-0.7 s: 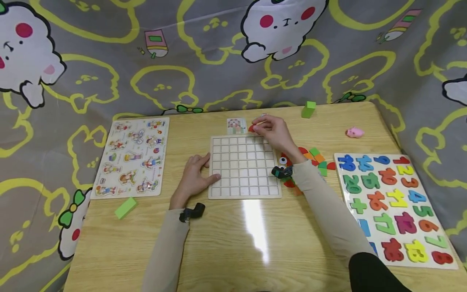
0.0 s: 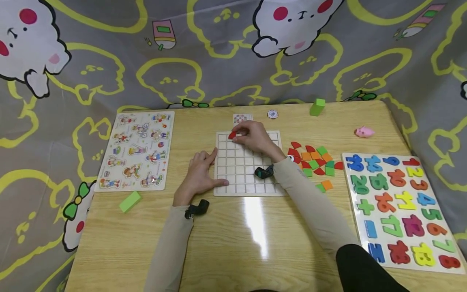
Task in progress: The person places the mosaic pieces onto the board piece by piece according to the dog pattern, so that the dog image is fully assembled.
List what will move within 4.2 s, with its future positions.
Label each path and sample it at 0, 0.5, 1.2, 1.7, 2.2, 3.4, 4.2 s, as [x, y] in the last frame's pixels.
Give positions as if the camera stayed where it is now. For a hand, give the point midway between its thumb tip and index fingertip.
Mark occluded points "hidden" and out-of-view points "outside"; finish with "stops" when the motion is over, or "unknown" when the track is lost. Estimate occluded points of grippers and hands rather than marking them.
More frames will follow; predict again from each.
orange square tile: [306, 157] [306, 157] [306, 157] [308, 156] [270, 129] [239, 138] [239, 138]
right hand: [241, 135] [238, 137] [312, 141] [315, 156] [277, 129] unknown

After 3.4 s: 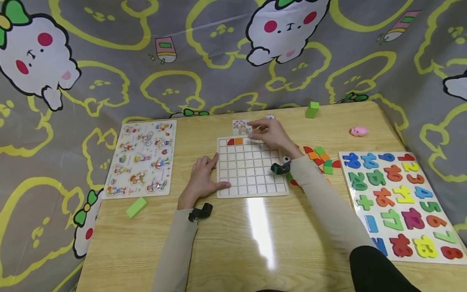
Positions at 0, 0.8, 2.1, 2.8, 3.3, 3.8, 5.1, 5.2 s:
red quarter-circle tile: [293, 146] [293, 146] [246, 141] stops
red quarter-circle tile: [308, 150] [308, 150] [308, 150] [308, 150] [308, 150] [300, 148] [261, 135] [254, 134]

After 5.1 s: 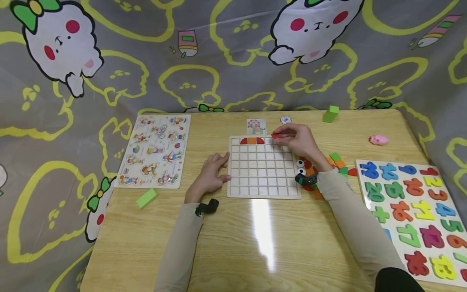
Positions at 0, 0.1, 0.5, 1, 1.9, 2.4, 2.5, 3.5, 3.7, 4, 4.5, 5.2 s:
red quarter-circle tile: [276, 136] [269, 135] [245, 140] [235, 147] stops
green square tile: [335, 157] [335, 157] [335, 157] [335, 157] [335, 157] [335, 157] [335, 157] [335, 157] [336, 155] [334, 154] [283, 142] [235, 155]
right hand: [280, 137] [275, 136] [253, 140] [243, 146] [281, 149] [327, 152] [328, 153] [343, 154] [343, 154] [342, 153] [290, 143] [243, 156]

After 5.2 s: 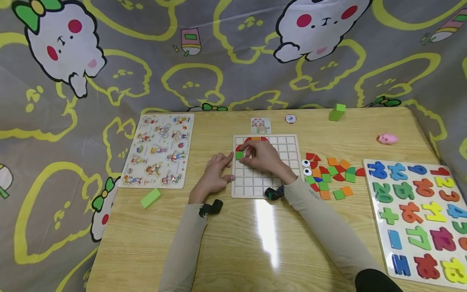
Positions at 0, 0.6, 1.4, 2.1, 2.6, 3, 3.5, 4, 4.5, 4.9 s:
red quarter-circle tile: [310, 157] [310, 157] [310, 155] [305, 143] [256, 151] [238, 163] stops
right hand: [247, 155] [250, 155] [316, 155] [312, 143] [266, 148] [248, 159] [247, 161] [280, 154] [311, 163] [313, 158]

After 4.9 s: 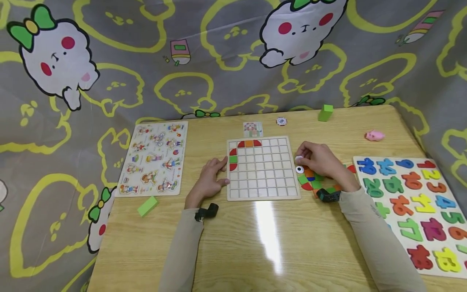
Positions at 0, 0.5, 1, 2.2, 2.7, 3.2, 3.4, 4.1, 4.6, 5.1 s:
round white eye tile: [299, 159] [283, 146] [261, 148] [257, 149] stops
round white eye tile: [300, 170] [300, 170] [300, 170] [300, 170] [300, 170] [299, 169] [299, 168] [283, 152] [256, 150] [241, 151]
right hand: [303, 157] [288, 144] [269, 146] [263, 147] [272, 147] [305, 167] [304, 169] [288, 152] [262, 151] [247, 152]

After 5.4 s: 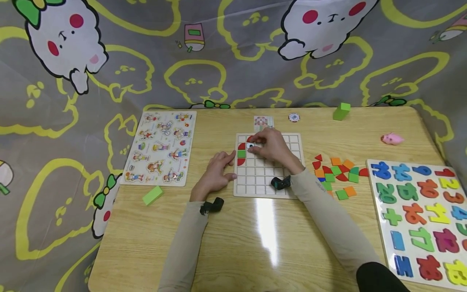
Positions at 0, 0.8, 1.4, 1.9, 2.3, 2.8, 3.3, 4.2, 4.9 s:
small red triangle tile: [319, 157] [319, 157] [319, 156] [314, 154] [283, 139] [260, 144] stops
right hand: [256, 146] [297, 141] [324, 156] [321, 152] [291, 138] [268, 142] [265, 146] [266, 147] [308, 148]

